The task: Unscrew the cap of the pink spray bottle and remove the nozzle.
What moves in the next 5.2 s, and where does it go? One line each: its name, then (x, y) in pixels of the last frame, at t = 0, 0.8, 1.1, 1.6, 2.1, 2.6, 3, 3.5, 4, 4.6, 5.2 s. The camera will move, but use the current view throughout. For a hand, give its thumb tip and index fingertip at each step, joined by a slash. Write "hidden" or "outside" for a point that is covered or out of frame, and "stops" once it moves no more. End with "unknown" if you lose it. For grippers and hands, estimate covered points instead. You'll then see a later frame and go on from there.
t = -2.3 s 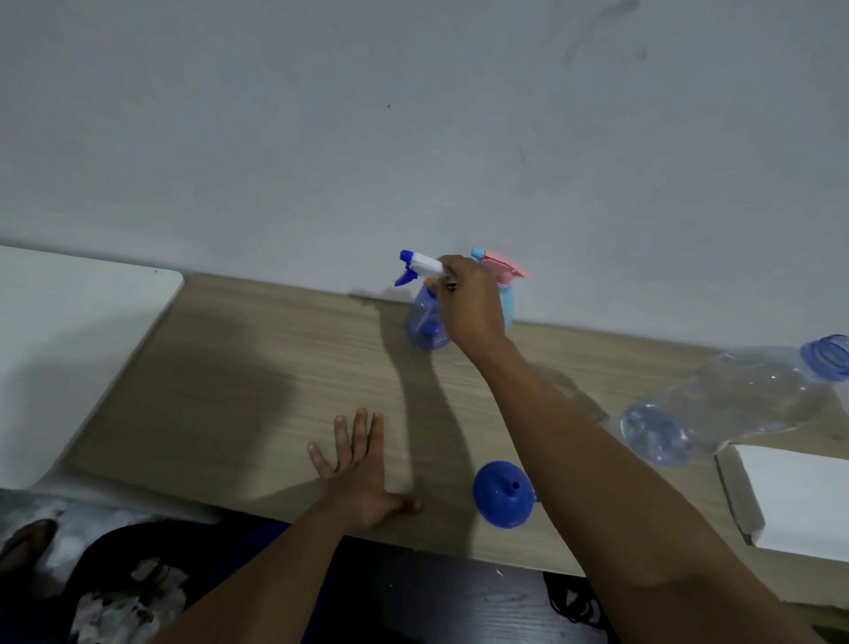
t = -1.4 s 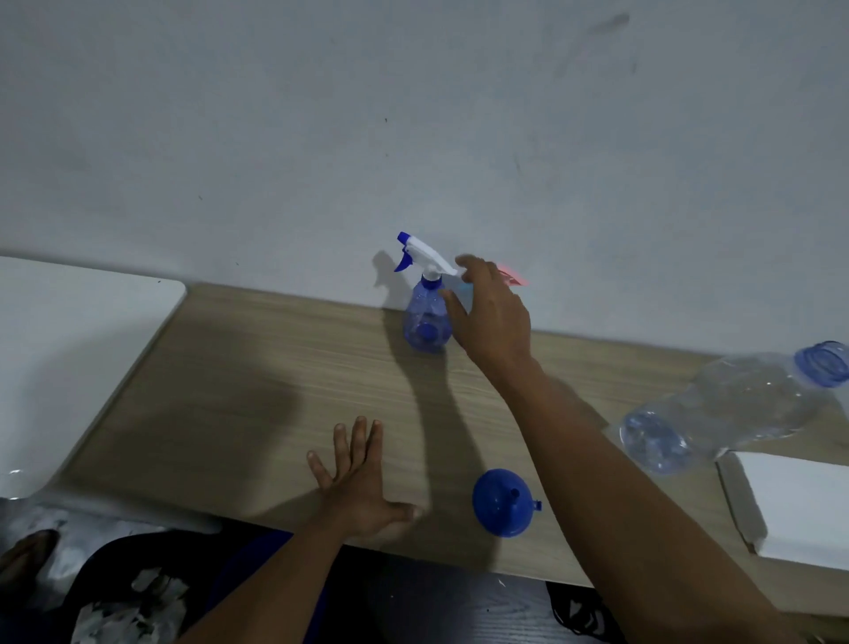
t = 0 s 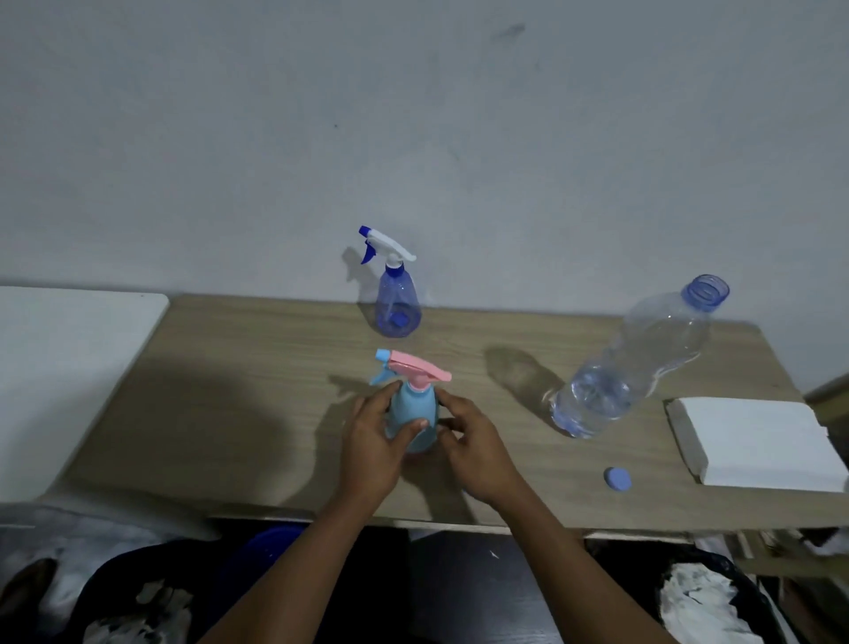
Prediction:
light blue bottle with pink base: (413, 413) (407, 442) (407, 440) (407, 441) (407, 438) (409, 441) (407, 441) (409, 438) stops
pink spray nozzle: (414, 368) (406, 404) (405, 405) (405, 406) (408, 405) (407, 404) (405, 405) (407, 402) (435, 344) (501, 386) (504, 401)
left hand: (426, 419)/(402, 382) (410, 452)/(401, 408) (411, 450)/(400, 408) (412, 451)/(401, 407) (405, 454)/(401, 407) (411, 452)/(403, 408) (411, 452)/(401, 408) (413, 452)/(399, 405) (421, 452)/(403, 408) stops
right hand: (441, 428)/(435, 390) (402, 424)/(419, 401) (408, 424)/(413, 401) (398, 422)/(435, 370) (405, 427)/(416, 402) (405, 423)/(416, 401) (403, 426)/(418, 396) (407, 421)/(416, 399) (430, 369)/(434, 359) (512, 394)/(519, 407) (494, 448)/(498, 419)

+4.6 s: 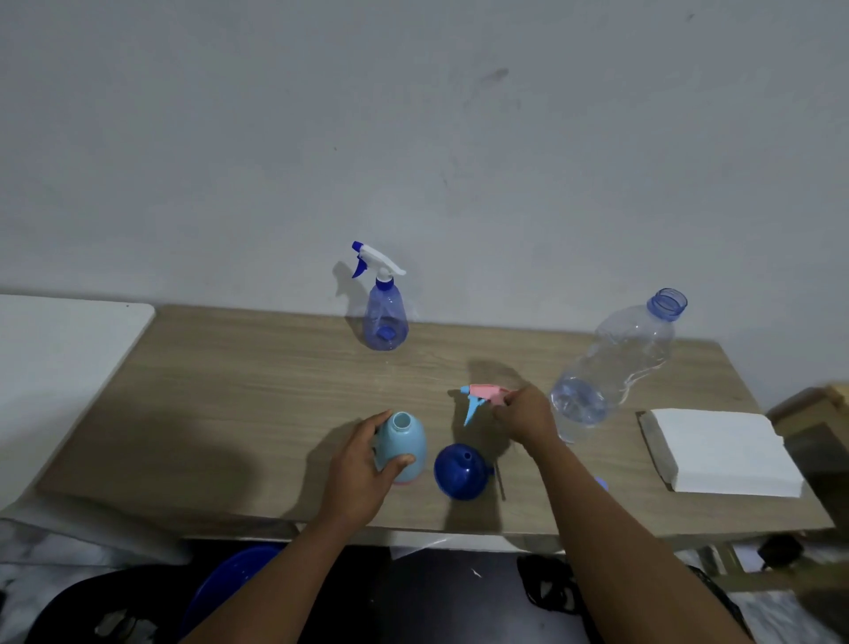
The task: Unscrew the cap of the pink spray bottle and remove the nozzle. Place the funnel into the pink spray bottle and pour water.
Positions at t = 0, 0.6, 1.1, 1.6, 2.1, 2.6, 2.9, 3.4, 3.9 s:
blue funnel: (462, 471) (462, 471) (452, 467) (440, 436) (402, 407) stops
clear plastic water bottle: (616, 363) (616, 363) (616, 363) (616, 363) (616, 363) (616, 363) (616, 363) (616, 363) (640, 370)
left hand: (411, 455)/(391, 412) (412, 456)/(393, 412) (410, 456)/(391, 415) (410, 460)/(396, 417) (405, 461)/(391, 421) (408, 458)/(395, 422) (417, 505)/(384, 477) (617, 396)/(569, 352) (700, 364)/(637, 314)
right hand: (496, 405)/(503, 416) (478, 455)/(482, 427) (439, 484)/(463, 443) (425, 451)/(462, 416) (374, 438)/(397, 355) (360, 437)/(396, 348) (499, 429)/(511, 406) (612, 417)/(659, 365) (617, 383)/(672, 324)

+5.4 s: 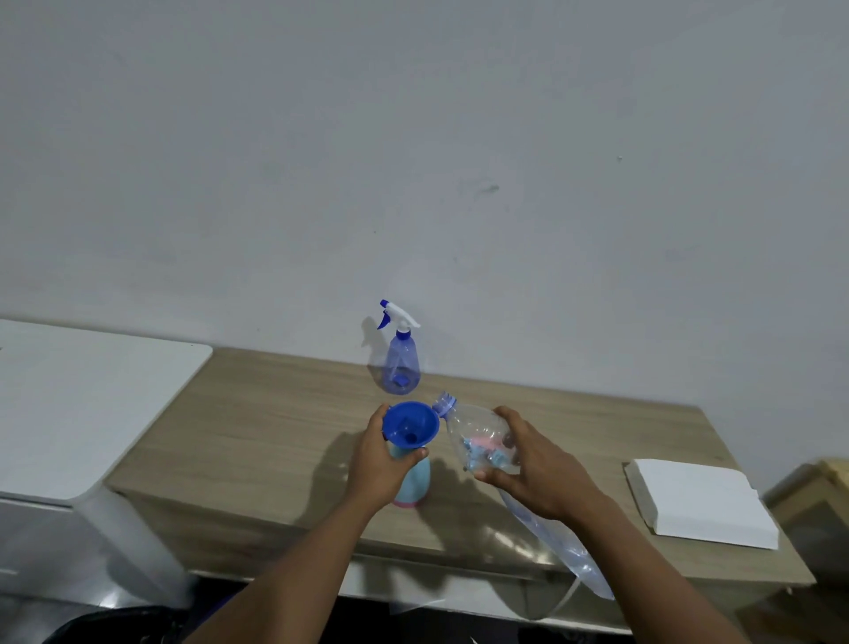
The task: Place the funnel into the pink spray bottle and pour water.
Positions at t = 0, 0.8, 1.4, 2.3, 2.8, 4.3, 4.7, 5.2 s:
blue funnel: (410, 425) (412, 423) (413, 423) (410, 421) (411, 422) (411, 417) (416, 409) (452, 394)
clear plastic water bottle: (524, 494) (534, 487) (552, 475) (555, 472) (560, 439) (587, 410) stops
left hand: (427, 455)/(398, 409) (434, 452)/(406, 407) (437, 451)/(398, 401) (435, 450)/(399, 402) (433, 453)/(398, 406) (412, 466)/(406, 446) (420, 460)/(406, 442) (418, 463)/(405, 440)
right hand: (474, 470)/(493, 405) (473, 475)/(482, 410) (480, 474)/(483, 408) (478, 467)/(480, 402) (525, 413)/(560, 365) (393, 456)/(430, 393) (397, 441)/(439, 388) (435, 409)/(483, 379)

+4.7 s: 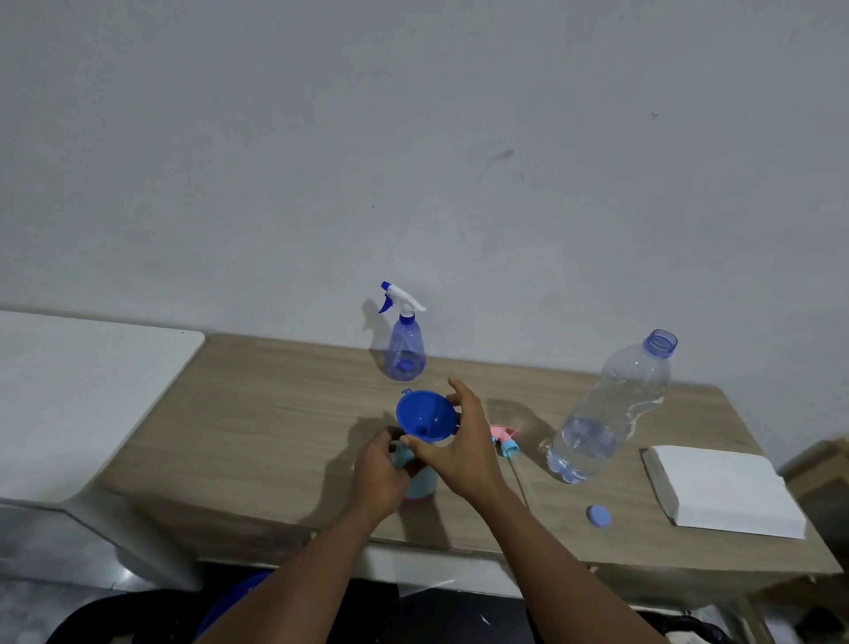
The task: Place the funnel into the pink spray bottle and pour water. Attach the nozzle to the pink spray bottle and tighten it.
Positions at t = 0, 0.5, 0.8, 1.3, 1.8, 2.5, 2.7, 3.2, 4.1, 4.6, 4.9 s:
light blue bottle with pink base: (418, 478) (419, 460) (419, 461) (418, 461) (420, 460) (418, 460) (416, 462) (411, 461) (405, 463) stops
pink spray nozzle: (503, 437) (503, 437) (503, 437) (503, 437) (492, 430) (476, 336) (445, 344) (421, 417) stops
blue funnel: (426, 416) (466, 400) (501, 448) (475, 483) (481, 489) stops
right hand: (405, 442)/(449, 382) (446, 407)/(498, 372) (479, 462)/(530, 422) (471, 506)/(480, 457) (505, 435)/(508, 441) (471, 354)/(472, 346) (442, 363)/(446, 351) (417, 435)/(419, 424) (412, 445)/(424, 427) (407, 439)/(420, 425) (406, 437)/(421, 430)

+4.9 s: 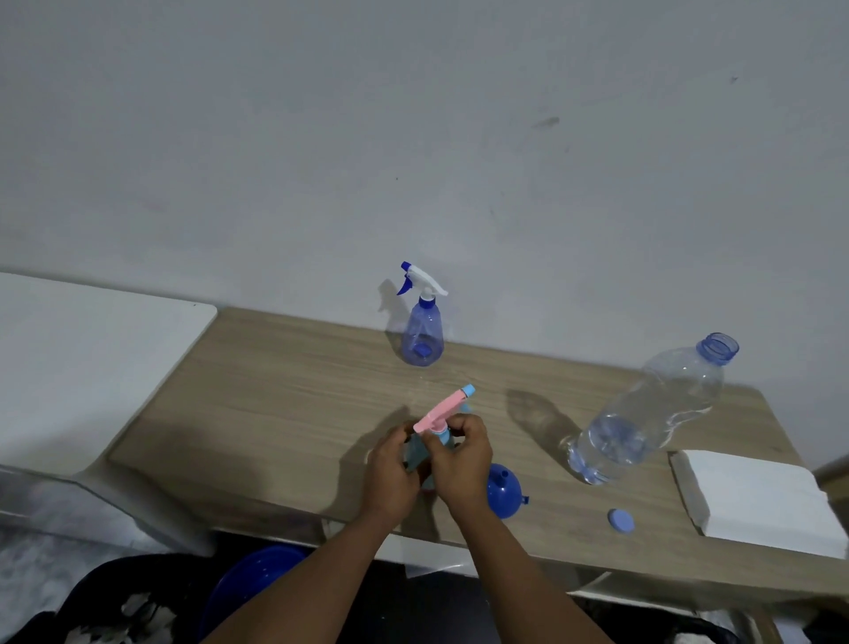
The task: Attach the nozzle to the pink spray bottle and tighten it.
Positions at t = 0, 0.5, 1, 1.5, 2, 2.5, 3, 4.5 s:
light blue bottle with pink base: (421, 458) (431, 457) (514, 528) (554, 582) (546, 508) (497, 345) (474, 346) (474, 343)
pink spray nozzle: (443, 412) (470, 405) (519, 422) (561, 468) (568, 406) (513, 303) (478, 297) (485, 300)
left hand: (432, 455)/(428, 425) (419, 488)/(387, 438) (416, 507)/(386, 450) (418, 509)/(388, 451) (445, 499)/(389, 433) (447, 500)/(388, 428) (446, 501)/(388, 428) (613, 429)/(579, 369)
right hand: (423, 430)/(440, 425) (447, 411)/(463, 384) (510, 405)/(495, 437) (549, 449)/(540, 495) (557, 396)/(565, 415) (515, 314)/(516, 315) (488, 306)/(486, 303) (632, 526)/(618, 522)

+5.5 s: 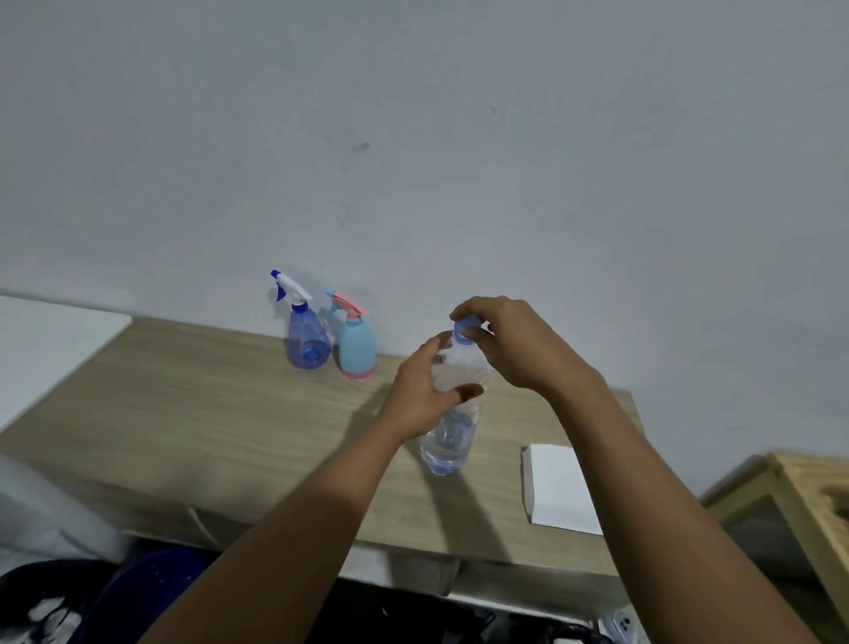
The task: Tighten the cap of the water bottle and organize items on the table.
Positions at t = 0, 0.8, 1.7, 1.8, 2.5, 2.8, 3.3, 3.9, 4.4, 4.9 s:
blue funnel: hidden hidden (349, 470) (348, 474) (392, 368) stops
clear plastic water bottle: (454, 402) (456, 405) (457, 394) (457, 395) (455, 352) (455, 315) (453, 310) (445, 311) stops
blue bottle cap: (467, 325) (467, 328) (475, 332) (478, 335) (478, 298) (474, 263) (469, 257) (454, 249) stops
left hand: (483, 385)/(450, 335) (487, 387)/(448, 337) (378, 487)/(343, 459) (369, 491)/(343, 466) (392, 375)/(384, 351) (398, 373)/(392, 352) (398, 372)/(390, 353) (403, 392)/(384, 361) (534, 516)/(517, 504) (546, 514)/(531, 509)
right hand: (479, 324)/(455, 316) (445, 322)/(473, 324) (424, 458)/(469, 410) (423, 456)/(471, 412) (423, 396)/(455, 372) (424, 360)/(454, 340) (422, 358)/(456, 340) (445, 375)/(493, 356) (654, 525)/(657, 529) (655, 545)/(671, 537)

